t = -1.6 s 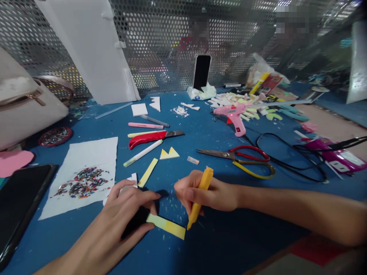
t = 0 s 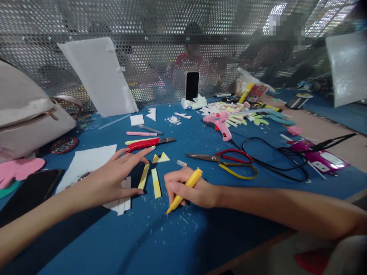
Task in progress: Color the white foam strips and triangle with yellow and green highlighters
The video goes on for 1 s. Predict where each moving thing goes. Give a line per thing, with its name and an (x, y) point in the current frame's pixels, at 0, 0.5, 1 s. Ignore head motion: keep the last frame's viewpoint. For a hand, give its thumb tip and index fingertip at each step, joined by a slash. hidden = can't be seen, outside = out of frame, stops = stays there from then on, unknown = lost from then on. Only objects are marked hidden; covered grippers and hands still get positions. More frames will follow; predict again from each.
yellow highlighter: (185, 191) (197, 145) (197, 143)
yellow-green foam strip: (143, 177) (147, 191) (147, 191)
left hand: (143, 188)/(152, 155) (164, 173)/(170, 166) (185, 172)/(185, 164)
right hand: (165, 186)/(173, 204) (189, 136)/(187, 136) (190, 135)/(188, 135)

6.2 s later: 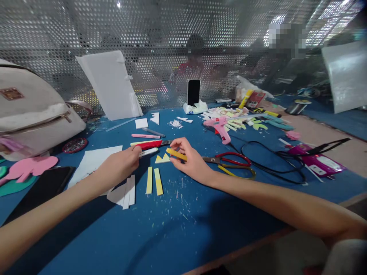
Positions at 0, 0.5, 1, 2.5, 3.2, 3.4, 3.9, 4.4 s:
yellow-green foam strip: (158, 181) (158, 181) (168, 178) (171, 159) stops
yellow-green foam strip: (150, 180) (150, 180) (162, 179) (168, 163) stops
white marker with green end: (143, 154) (121, 171) (141, 184) (164, 236) (153, 222) (159, 223) (159, 232) (159, 240)
clear greenish marker cap: (154, 150) (135, 173) (155, 183) hidden hidden hidden hidden hidden
left hand: (140, 164)/(139, 157) (96, 171)/(118, 170) (115, 187)/(142, 178) (152, 233)/(153, 255) (154, 229)/(148, 233) (151, 231)/(142, 237) unknown
right hand: (172, 159)/(172, 148) (177, 155)/(172, 146) (177, 156)/(172, 147) (184, 151)/(173, 145) (173, 221)/(162, 228) (163, 242)/(155, 240) unknown

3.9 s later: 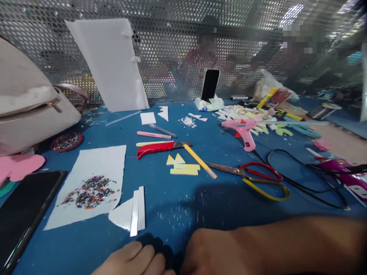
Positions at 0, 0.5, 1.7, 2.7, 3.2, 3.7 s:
white marker with green end: outside outside (226, 249) (214, 270) (210, 260) hidden
white foam strip: (142, 208) (142, 208) (155, 221) (164, 234) (164, 233) (166, 242)

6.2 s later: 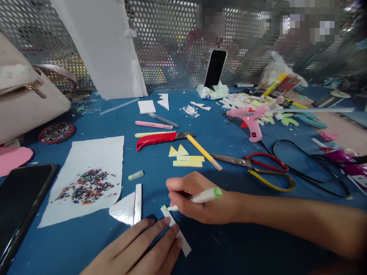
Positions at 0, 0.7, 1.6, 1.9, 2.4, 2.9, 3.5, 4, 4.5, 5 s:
white foam strip: hidden (176, 231) (179, 238) stops
right hand: (171, 198)/(187, 200) (170, 198)/(187, 201) (170, 199)/(185, 203) (171, 204)/(189, 207) (172, 205)/(189, 208) (171, 208)/(187, 210) (171, 207)/(189, 210) (170, 205)/(188, 208) (170, 208)/(189, 213) (169, 211)/(187, 214)

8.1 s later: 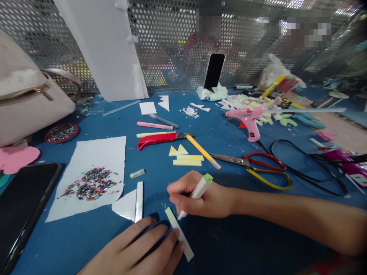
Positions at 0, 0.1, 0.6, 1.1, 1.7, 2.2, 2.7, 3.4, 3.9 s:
white marker with green end: (195, 197) (192, 193) (194, 195) (194, 193) (192, 192) (189, 193) (193, 201) stops
left hand: (170, 260)/(182, 248) (169, 260)/(182, 248) (172, 259)/(183, 247) (172, 267)/(184, 252) outside/(187, 257) outside/(185, 257) outside/(187, 254) outside/(197, 266) outside/(196, 264)
right hand: (168, 201)/(184, 207) (167, 202)/(183, 206) (168, 201)/(184, 205) (166, 201)/(185, 204) (166, 194)/(181, 205) (165, 197)/(178, 207) (162, 208)/(179, 211) (163, 210)/(180, 211) (162, 215)/(178, 212)

